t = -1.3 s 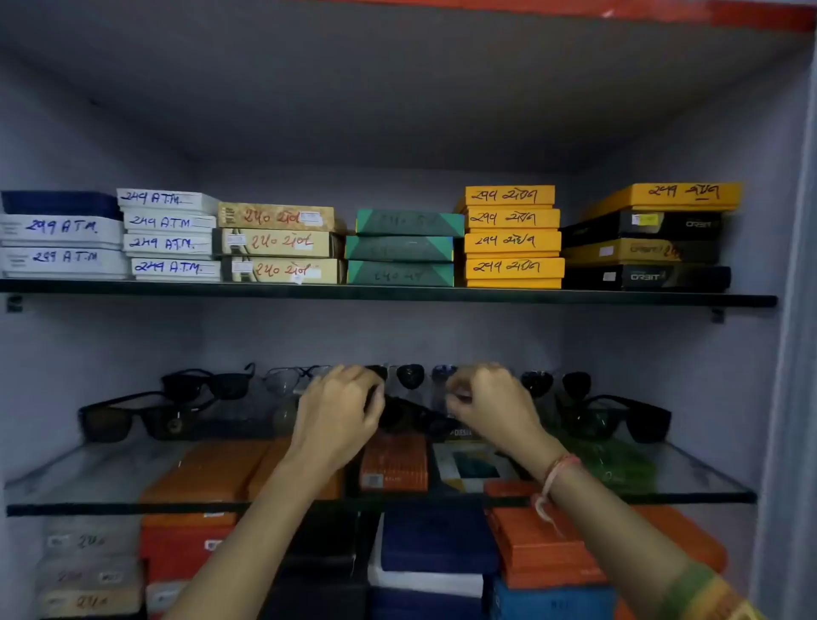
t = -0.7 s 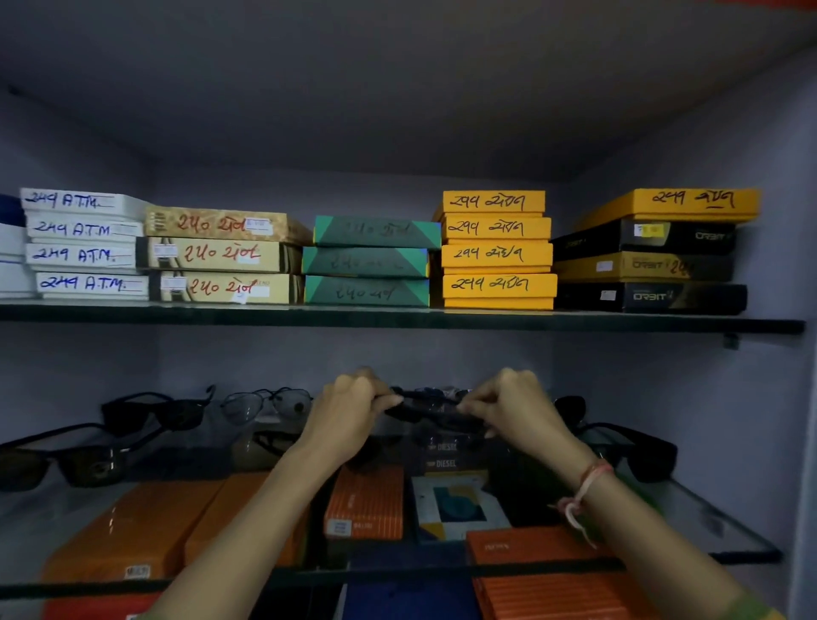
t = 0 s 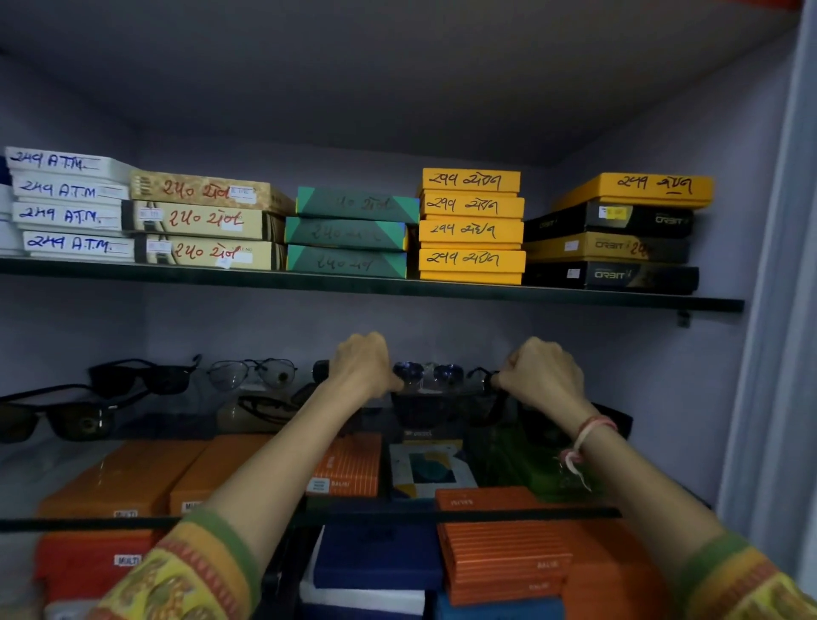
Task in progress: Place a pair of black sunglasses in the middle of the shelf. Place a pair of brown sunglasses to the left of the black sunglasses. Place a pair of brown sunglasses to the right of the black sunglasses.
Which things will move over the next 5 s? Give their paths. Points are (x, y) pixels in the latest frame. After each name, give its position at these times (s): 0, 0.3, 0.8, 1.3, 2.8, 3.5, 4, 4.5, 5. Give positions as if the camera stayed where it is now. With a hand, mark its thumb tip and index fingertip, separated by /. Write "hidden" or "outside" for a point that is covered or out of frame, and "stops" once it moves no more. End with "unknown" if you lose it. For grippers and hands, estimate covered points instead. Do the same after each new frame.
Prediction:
brown sunglasses: (310, 399) (310, 399) (310, 399) (279, 402) (310, 395) (330, 422) (342, 422) stops
brown sunglasses: (268, 409) (268, 409) (268, 409) (268, 409) (268, 409) (268, 409) (268, 409) (267, 386) (279, 385)
left hand: (401, 384)/(378, 384) (407, 398)/(392, 395) (400, 396)/(386, 396) (297, 395)/(294, 389) (280, 377)/(278, 379) (285, 401)/(269, 402) (275, 389)/(243, 391) (225, 397)/(214, 386) (215, 364)/(207, 371)
right hand: (501, 378)/(517, 391) (502, 393)/(518, 397) (482, 390)/(504, 387) (328, 397)/(356, 391) (360, 369)/(370, 366) (385, 384)/(387, 389) (368, 379)/(387, 381) (310, 358)/(315, 361) (256, 359)/(269, 367)

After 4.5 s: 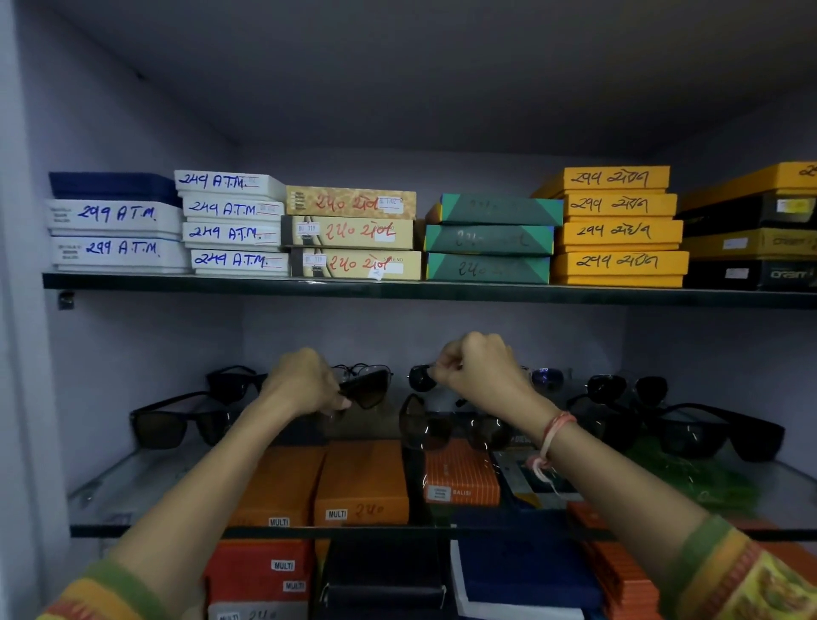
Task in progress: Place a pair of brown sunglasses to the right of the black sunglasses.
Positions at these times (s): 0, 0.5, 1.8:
brown sunglasses: (350, 390) (364, 389) (344, 424)
left hand: (353, 405)/(337, 394) (356, 374)/(344, 380) (292, 406)/(270, 394)
right hand: (435, 366)/(436, 369) (384, 368)/(393, 375) (375, 390)/(387, 394)

